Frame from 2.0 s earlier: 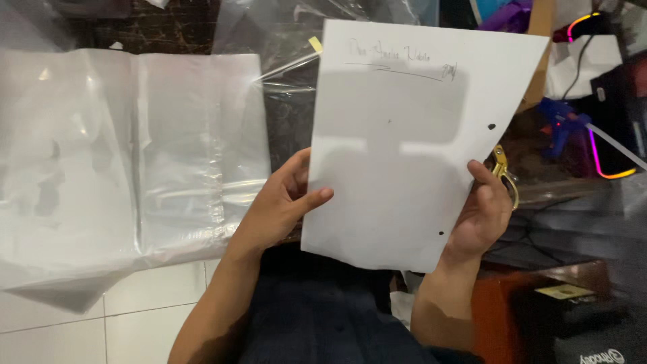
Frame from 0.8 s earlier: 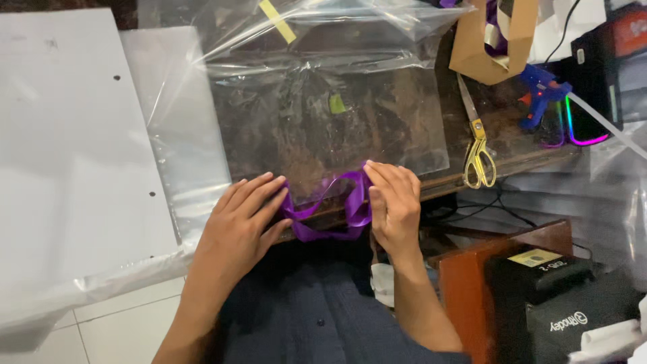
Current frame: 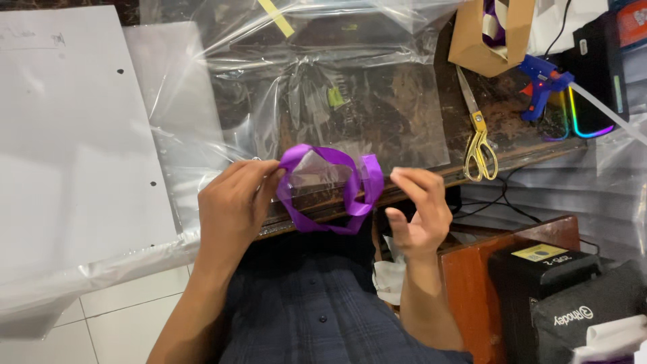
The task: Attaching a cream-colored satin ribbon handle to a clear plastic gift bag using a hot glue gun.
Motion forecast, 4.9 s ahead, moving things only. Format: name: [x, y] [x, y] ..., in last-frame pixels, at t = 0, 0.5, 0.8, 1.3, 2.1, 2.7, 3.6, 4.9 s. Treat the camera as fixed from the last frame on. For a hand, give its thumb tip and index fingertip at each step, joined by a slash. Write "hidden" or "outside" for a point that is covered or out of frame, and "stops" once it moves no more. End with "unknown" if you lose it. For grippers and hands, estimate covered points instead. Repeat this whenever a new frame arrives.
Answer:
clear plastic bag with purple ribbon handles: [318, 89] [320, 85] [319, 79] [322, 77] [322, 104] [320, 102] [332, 105] [330, 69]
left hand: [280, 171]/[283, 170] [300, 189]/[285, 160] [277, 164]/[285, 154] [275, 177]/[287, 171] [321, 253]/[325, 246] [292, 254]/[310, 244] [308, 218]/[313, 212] [358, 198]/[355, 104]
right hand: [383, 212]/[392, 177] [371, 146]/[371, 141] [368, 134]/[367, 131] [378, 152]/[375, 146] [389, 218]/[387, 210] [375, 215]/[370, 207] [389, 227]/[375, 171] [363, 169]/[366, 134]

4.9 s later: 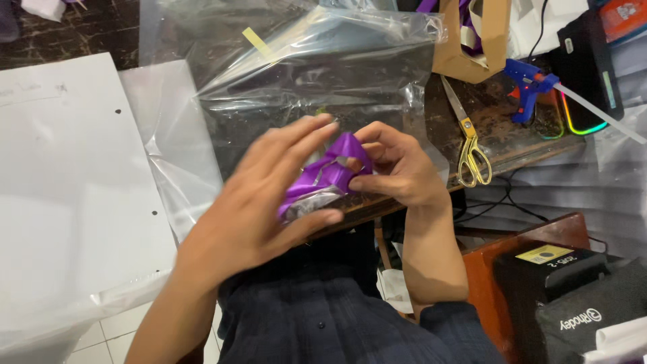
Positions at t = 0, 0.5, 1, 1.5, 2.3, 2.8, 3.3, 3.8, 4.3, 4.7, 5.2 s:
clear plastic bag with purple ribbon handles: [303, 99] [306, 103] [307, 102] [315, 103] [309, 115] [299, 151] [239, 183] [212, 213] [195, 184] [105, 196] [191, 174]
left hand: [338, 219]/[329, 130] [329, 200]/[317, 194] [272, 183]/[288, 214] [252, 214]/[247, 233] [284, 213]/[282, 246] [288, 278]/[281, 282] [201, 246]/[197, 223] [205, 249]/[197, 229] [180, 264]/[105, 172] [117, 154]/[39, 124] [104, 176]/[91, 144]
right hand: [349, 186]/[349, 152] [359, 206]/[354, 156] [372, 199]/[364, 170] [377, 205]/[376, 182] [383, 252]/[378, 236] [356, 286]/[345, 277] [419, 352]/[401, 323] [291, 308]/[283, 305] [205, 229]/[187, 222] [42, 227]/[32, 158] [200, 73]/[197, 64]

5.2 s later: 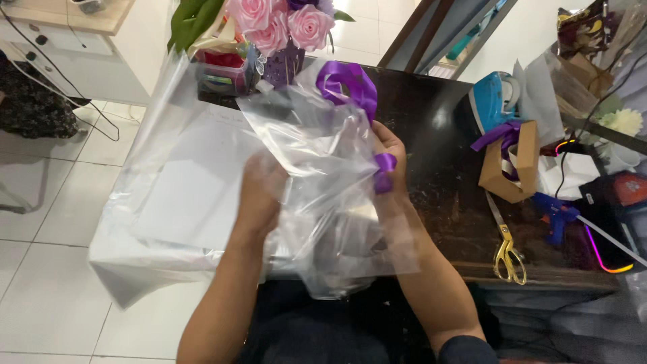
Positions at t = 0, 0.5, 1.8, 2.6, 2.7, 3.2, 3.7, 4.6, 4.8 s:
white hole-punched paper sheet: [207, 177] [207, 177] [207, 177] [207, 177] [207, 177] [207, 177] [226, 183] [338, 172] [338, 178]
clear plastic bag with purple ribbon handles: [329, 177] [37, 225] [84, 111] [168, 79] [163, 76] [159, 112] [164, 105] stops
left hand: [297, 156]/[290, 144] outside outside outside outside [164, 73]/[143, 19] [254, 216]/[223, 183] [347, 233]/[340, 198] [341, 221]/[326, 186]
right hand: [359, 128]/[358, 125] [155, 138]/[145, 134] outside outside outside [223, 42]/[221, 40] [288, 204]/[286, 178] [336, 209]/[338, 185] [364, 197]/[375, 173]

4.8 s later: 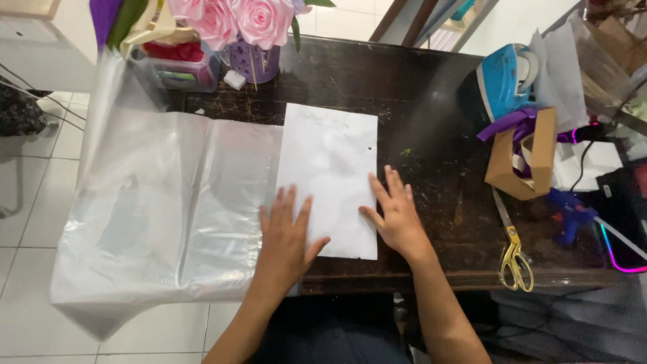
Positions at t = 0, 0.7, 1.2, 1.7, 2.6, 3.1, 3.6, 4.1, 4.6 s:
white hole-punched paper sheet: [328, 180] [322, 148] [433, 154] stops
left hand: [331, 237]/[312, 198] [300, 198]/[282, 165] [304, 224]/[283, 197] [299, 219]/[282, 201] [230, 215]/[238, 217] [254, 212]/[257, 214] [255, 211]/[258, 212] [219, 217]/[228, 218] [216, 220]/[225, 221]
right hand: [357, 206]/[368, 176] [391, 203]/[399, 181] [465, 188]/[480, 179] [304, 211]/[304, 200] [289, 186]/[299, 160] [281, 151]/[283, 162] [270, 161]/[277, 163] [301, 139]/[297, 163] [292, 146]/[293, 130]

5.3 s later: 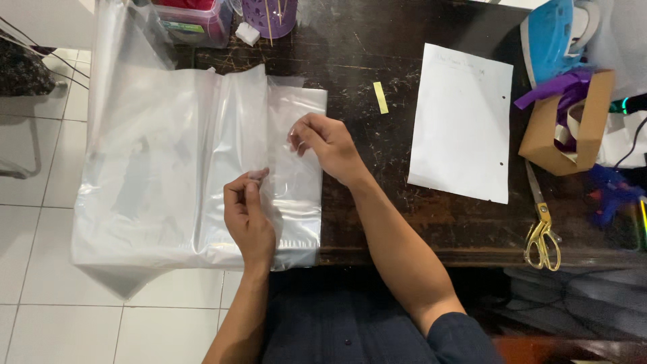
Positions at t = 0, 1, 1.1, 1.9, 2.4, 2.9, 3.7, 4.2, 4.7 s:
plain clear plastic bag: [293, 170] [287, 168] [286, 168] [286, 177] [284, 185] [276, 181] [299, 181] [385, 164] [361, 169]
left hand: [248, 184]/[256, 185] [255, 158]/[262, 150] [235, 157]/[243, 146] [280, 185]/[282, 168] [286, 191]/[294, 171] [290, 153]/[288, 122] [278, 174]/[277, 140] [295, 179]/[286, 149] [353, 204]/[329, 162]
right hand: [298, 124]/[291, 132] [288, 149]/[293, 169] [286, 151]/[300, 171] [285, 234]/[283, 212] [273, 254]/[275, 253] [292, 212]/[293, 217] [344, 180]/[345, 196] [471, 149]/[465, 157] [353, 201]/[377, 139]

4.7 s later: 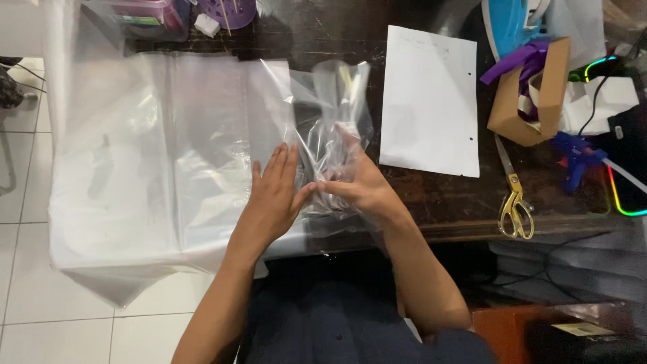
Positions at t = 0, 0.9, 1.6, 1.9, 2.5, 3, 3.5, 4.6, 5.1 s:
plain clear plastic bag: [323, 152] [493, 138] [494, 107] [432, 82] [376, 86] [377, 103] [365, 121] [361, 84] [349, 79]
left hand: [319, 188]/[294, 148] [317, 182]/[303, 155] [337, 30]/outside [377, 125]/[338, 100] [293, 111]/[289, 82] [277, 100]/[256, 84] [277, 89]/[282, 93] [329, 144]/[335, 115] [364, 172]/[363, 133]
right hand: [318, 183]/[339, 122] [646, 138]/outside [548, 143]/[573, 138] [474, 140]/[487, 136] [481, 131]/[476, 135] [482, 142]/[486, 133] [456, 137]/[483, 120] [464, 118]/[467, 101] [457, 156]/[468, 160]

